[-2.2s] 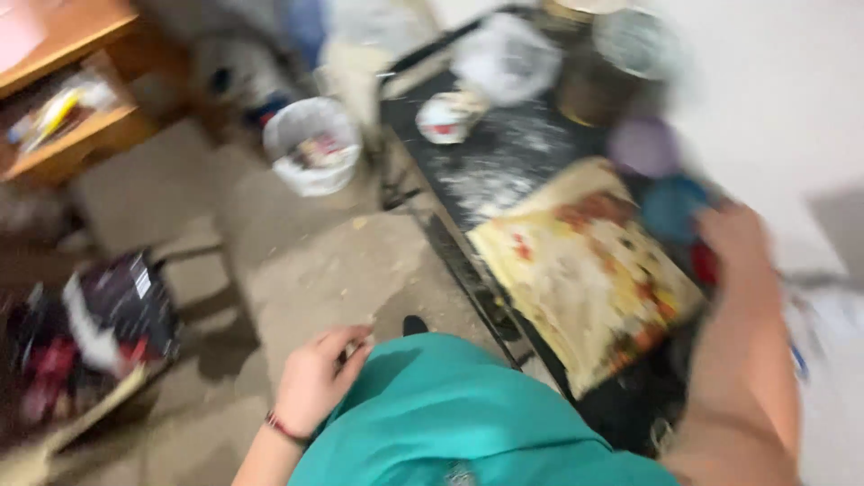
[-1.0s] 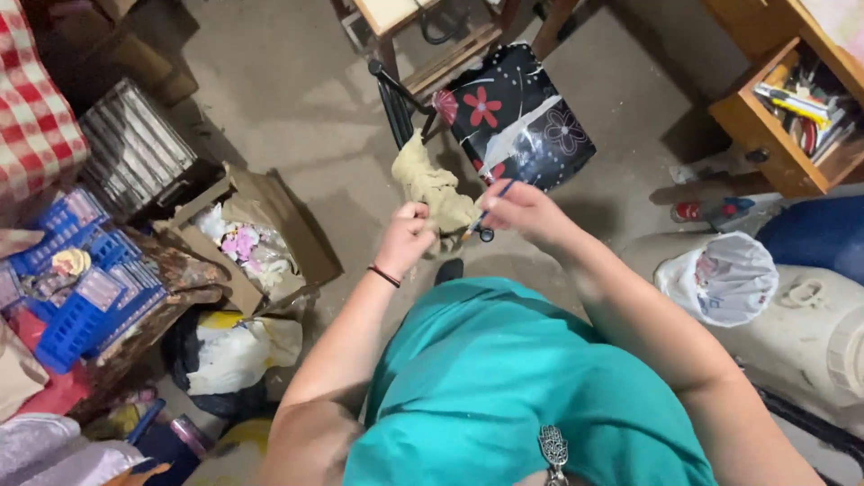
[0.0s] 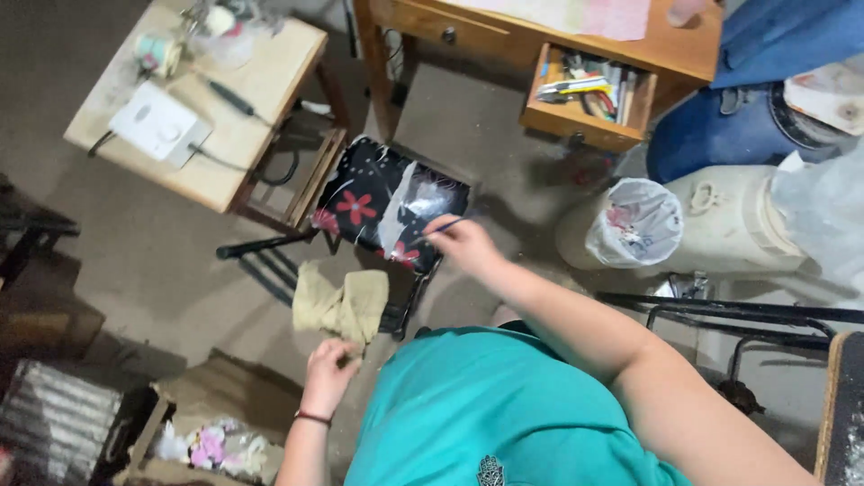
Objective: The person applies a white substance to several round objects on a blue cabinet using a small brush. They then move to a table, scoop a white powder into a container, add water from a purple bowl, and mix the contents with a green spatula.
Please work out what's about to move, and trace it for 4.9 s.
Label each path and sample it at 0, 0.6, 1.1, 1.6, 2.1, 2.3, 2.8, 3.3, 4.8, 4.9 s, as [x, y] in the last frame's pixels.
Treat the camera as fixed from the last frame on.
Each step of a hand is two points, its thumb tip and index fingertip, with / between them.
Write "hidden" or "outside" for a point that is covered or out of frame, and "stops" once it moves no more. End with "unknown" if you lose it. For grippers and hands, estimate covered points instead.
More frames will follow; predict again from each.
wooden desk drawer: [589, 97] [589, 97] [582, 96] [609, 72] hidden hidden hidden hidden hidden hidden
left hand: [358, 359]/[354, 347] [508, 191]/[503, 182] [571, 121]/[546, 126] [581, 106]/[590, 90] [754, 336]/[761, 340] [851, 419]/outside outside outside outside outside
right hand: [432, 235]/[428, 232] [567, 119]/[563, 118] [665, 213]/[662, 207] [683, 350]/[678, 346] outside outside outside outside outside outside

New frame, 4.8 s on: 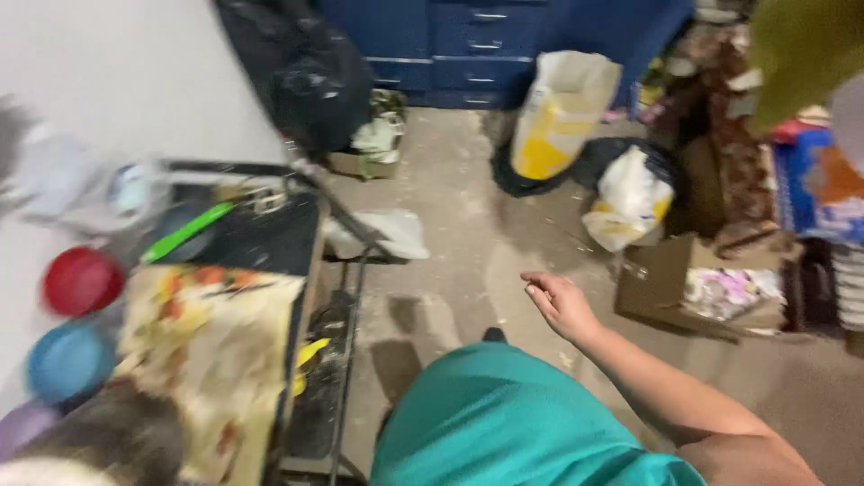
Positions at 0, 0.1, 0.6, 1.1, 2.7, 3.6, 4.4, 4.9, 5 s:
white-rimmed canister of cream powder: [97, 443] [227, 355] [468, 100] [506, 36] [520, 73] [537, 47] [605, 3] [581, 44] [568, 66]
translucent plastic scoop cup: hidden hidden [465, 96] [501, 33] hidden [590, 68] outside [632, 13] [610, 47]
left hand: [226, 417]/[181, 423] [275, 386]/[233, 384] [472, 142]/[454, 123] [499, 67]/[492, 48] [519, 93]/[510, 89] [539, 72]/[533, 59] [608, 33]/[596, 22] [575, 75]/[567, 63] [561, 95]/[554, 84]
right hand: [529, 288]/[522, 277] [565, 269]/[560, 259] [603, 179]/[605, 171] [583, 113]/[585, 112] [548, 106]/[535, 122] [597, 64]/[608, 62] [635, 9]/[636, 9] [633, 28]/[656, 12] [613, 57]/[630, 42]

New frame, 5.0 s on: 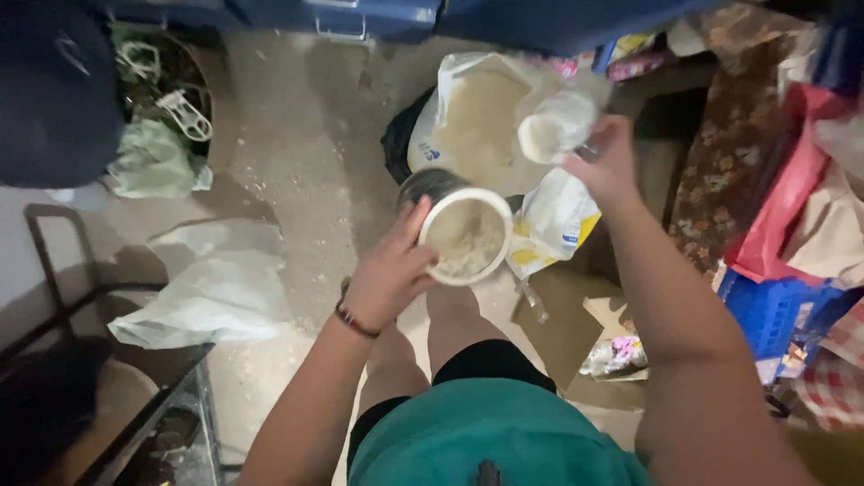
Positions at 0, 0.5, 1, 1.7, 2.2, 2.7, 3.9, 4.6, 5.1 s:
white-rimmed canister of cream powder: [458, 229] [422, 232] [419, 229] [417, 223] [421, 146] [516, 158] [435, 225] [413, 217] [407, 221]
translucent plastic scoop cup: [558, 128] hidden hidden [455, 162] [519, 137] [567, 154] [493, 144] hidden hidden
left hand: [439, 279]/[428, 258] [404, 271]/[398, 265] [396, 264]/[391, 258] [403, 268]/[388, 254] [421, 197]/[405, 169] [509, 223]/[494, 190] [423, 271]/[409, 252] [404, 248]/[392, 244] [400, 257]/[386, 249]
right hand: [555, 160]/[596, 129] [483, 119]/[462, 107] [484, 158]/[491, 123] [454, 165]/[464, 153] [534, 150]/[554, 132] [555, 199]/[562, 205] [486, 162]/[510, 144] [473, 100]/[504, 105] [476, 115]/[497, 97]

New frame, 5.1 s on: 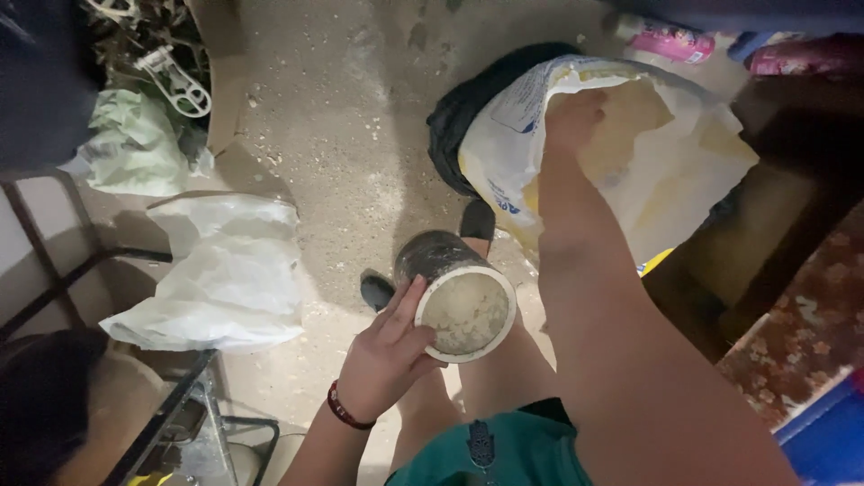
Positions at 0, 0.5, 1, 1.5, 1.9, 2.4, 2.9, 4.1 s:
white-rimmed canister of cream powder: [458, 300] [462, 307] [491, 302] [691, 337] outside outside outside outside
translucent plastic scoop cup: hidden hidden [583, 185] outside outside hidden outside hidden
left hand: [442, 348]/[426, 342] [442, 356]/[427, 354] [466, 359]/[447, 343] [634, 401]/[620, 356] outside outside outside outside
right hand: [557, 109]/[594, 89] [487, 182]/[492, 175] [593, 199]/[625, 175] [797, 430]/outside outside unknown

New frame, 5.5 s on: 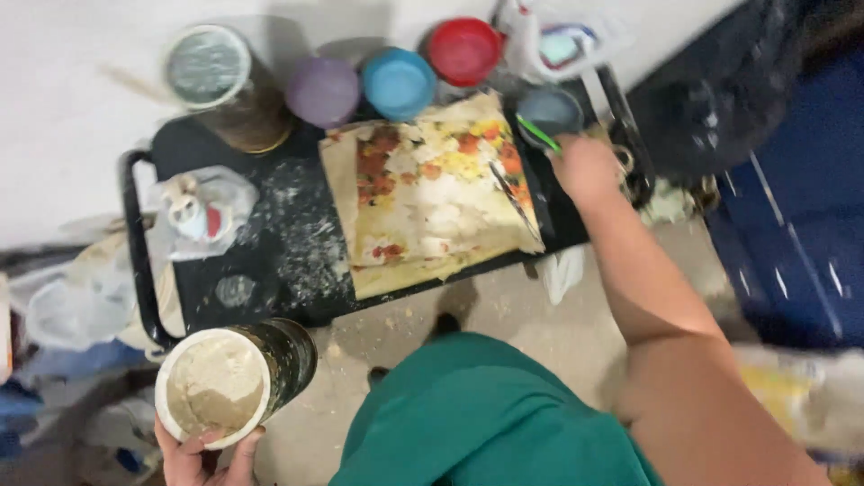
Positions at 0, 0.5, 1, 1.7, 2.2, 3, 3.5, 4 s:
white-rimmed canister of cream powder: [232, 381] [234, 343] [235, 305] [187, 297] [171, 310] [180, 303] [185, 299] [180, 292]
green spatula: [539, 134] [773, 157] [750, 187] [271, 261] [129, 305] [116, 315] [148, 305] [209, 266]
dark gray mixing bowl: [548, 116] [728, 125] [709, 155] [310, 240] [242, 258] stops
right hand: [551, 155]/[560, 148] [768, 137]/[745, 143] [733, 177]/[724, 175] [348, 272]/[343, 257] [295, 294]/[283, 269] [266, 265]/[261, 261] [289, 248]/[290, 250] [348, 221]/[350, 223]

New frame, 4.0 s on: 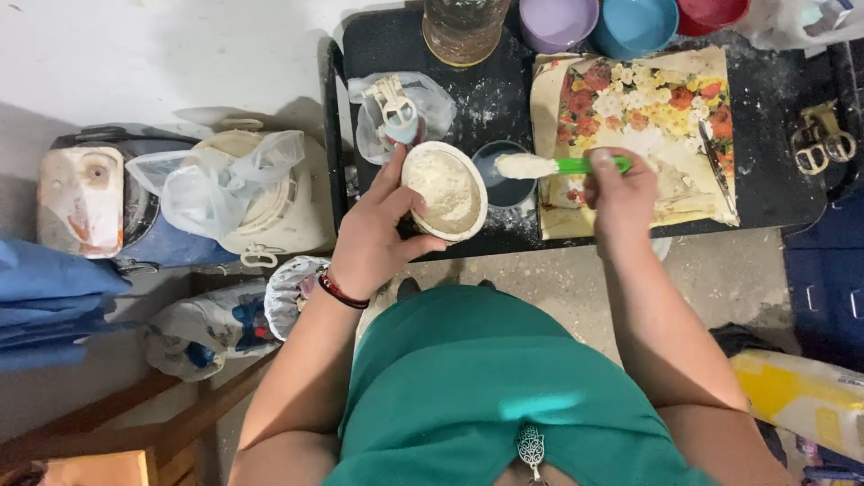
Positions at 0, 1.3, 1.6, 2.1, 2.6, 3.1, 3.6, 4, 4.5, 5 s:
green spatula: [564, 166] [499, 193] [536, 172] [535, 176] [486, 198] [499, 197] [559, 157] [538, 163] [566, 150] [483, 200]
left hand: [448, 244]/[419, 213] [463, 254]/[438, 222] [453, 247]/[429, 217] [448, 248]/[420, 215] [463, 253]/[444, 225] [461, 253]/[439, 224] [445, 243]/[417, 213] [446, 247]/[420, 215] [448, 248]/[425, 216] [461, 253]/[442, 225]
right hand: [600, 153]/[596, 155] [516, 174]/[511, 176] [572, 151]/[564, 154] [553, 196]/[536, 182] [489, 190]/[483, 184] [514, 179]/[513, 180] [592, 142]/[588, 144] [557, 170]/[541, 160] [598, 142]/[591, 125] [486, 191]/[478, 189]

